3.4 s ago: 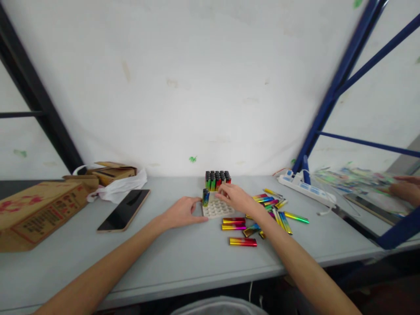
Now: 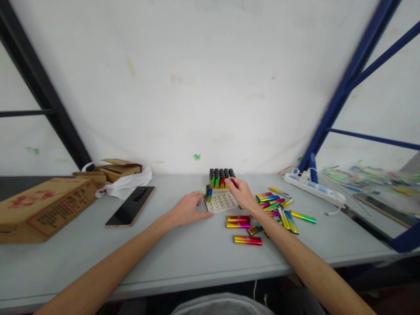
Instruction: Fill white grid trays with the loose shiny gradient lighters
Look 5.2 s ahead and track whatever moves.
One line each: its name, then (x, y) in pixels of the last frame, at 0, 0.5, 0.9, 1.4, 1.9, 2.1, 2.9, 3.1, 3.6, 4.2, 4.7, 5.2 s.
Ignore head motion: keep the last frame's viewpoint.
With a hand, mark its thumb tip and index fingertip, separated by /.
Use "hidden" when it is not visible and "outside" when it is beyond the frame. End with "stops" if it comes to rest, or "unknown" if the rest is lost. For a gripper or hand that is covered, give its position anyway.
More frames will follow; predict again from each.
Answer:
purple-gold gradient lighter: (234, 184) (227, 186) (219, 192) (212, 195) stops
green-gold gradient lighter: hidden hidden hidden hidden hidden (251, 196) (236, 186) (235, 185) (232, 187) (226, 188) (218, 199) (217, 198)
right hand: (226, 180)/(231, 190) (221, 183)/(225, 191) (213, 192)/(219, 199) (210, 197)/(215, 198) (233, 194)/(233, 195) (247, 202)/(244, 199) (234, 176)/(232, 182) (228, 179)/(230, 186) (224, 185)/(231, 193) (219, 185)/(223, 195) (212, 192)/(221, 202) (214, 196)/(220, 204)

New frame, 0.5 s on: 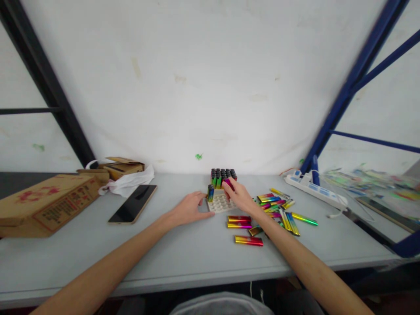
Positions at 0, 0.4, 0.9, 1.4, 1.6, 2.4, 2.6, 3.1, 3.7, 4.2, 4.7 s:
purple-gold gradient lighter: (229, 186) (220, 192) (214, 195) stops
green-gold gradient lighter: hidden hidden hidden hidden (253, 197) (238, 187) (236, 185) (233, 187) (228, 188) (220, 199) (218, 198)
right hand: (223, 183)/(227, 191) (214, 192)/(221, 199) (212, 197)/(216, 198) (234, 194)/(234, 195) (249, 202)/(245, 199) (236, 177)/(234, 182) (230, 179)/(232, 186) (226, 185)/(232, 193) (221, 185)/(224, 195) (214, 192)/(222, 202) (216, 196)/(221, 204)

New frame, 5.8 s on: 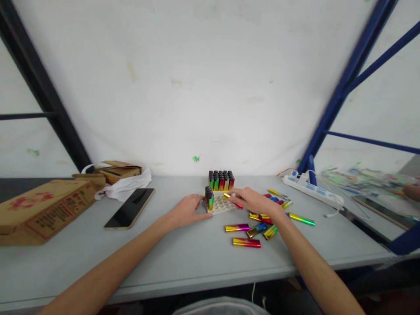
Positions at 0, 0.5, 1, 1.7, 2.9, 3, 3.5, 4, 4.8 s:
white grid tray: (221, 205) (220, 204) (219, 205) (219, 205) (217, 210) (218, 210) (219, 204) (215, 206) (215, 211)
red-gold gradient lighter: (234, 201) (231, 194) (229, 195) (229, 193) (213, 205) (212, 205) (203, 206) stops
magenta-gold gradient lighter: (237, 227) (237, 227) (237, 227) (237, 227) (237, 227) (237, 227) (234, 221) (230, 190) (228, 186)
left hand: (213, 215)/(204, 207) (212, 214)/(204, 206) (212, 214)/(204, 206) (212, 214)/(205, 206) (213, 215)/(205, 208) (214, 215)/(205, 208) (208, 215)/(202, 205) (207, 216)/(198, 203) (204, 219)/(199, 206)
right hand: (228, 199)/(229, 204) (224, 187)/(227, 201) (219, 192)/(228, 202) (222, 190)/(228, 199) (211, 207)/(212, 203) (212, 206)/(216, 205) (231, 224)/(232, 222) (222, 191)/(225, 191) (221, 188)/(228, 199)

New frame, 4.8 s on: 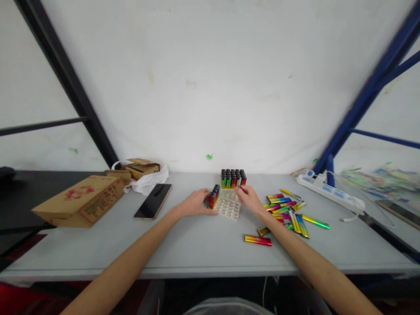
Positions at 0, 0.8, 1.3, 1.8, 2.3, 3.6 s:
magenta-gold gradient lighter: (240, 186) (235, 188) (226, 196) stops
right hand: (233, 187)/(240, 197) (230, 187)/(233, 194) (225, 193)/(228, 199) (259, 181)/(259, 177) (279, 184)/(275, 182) unknown

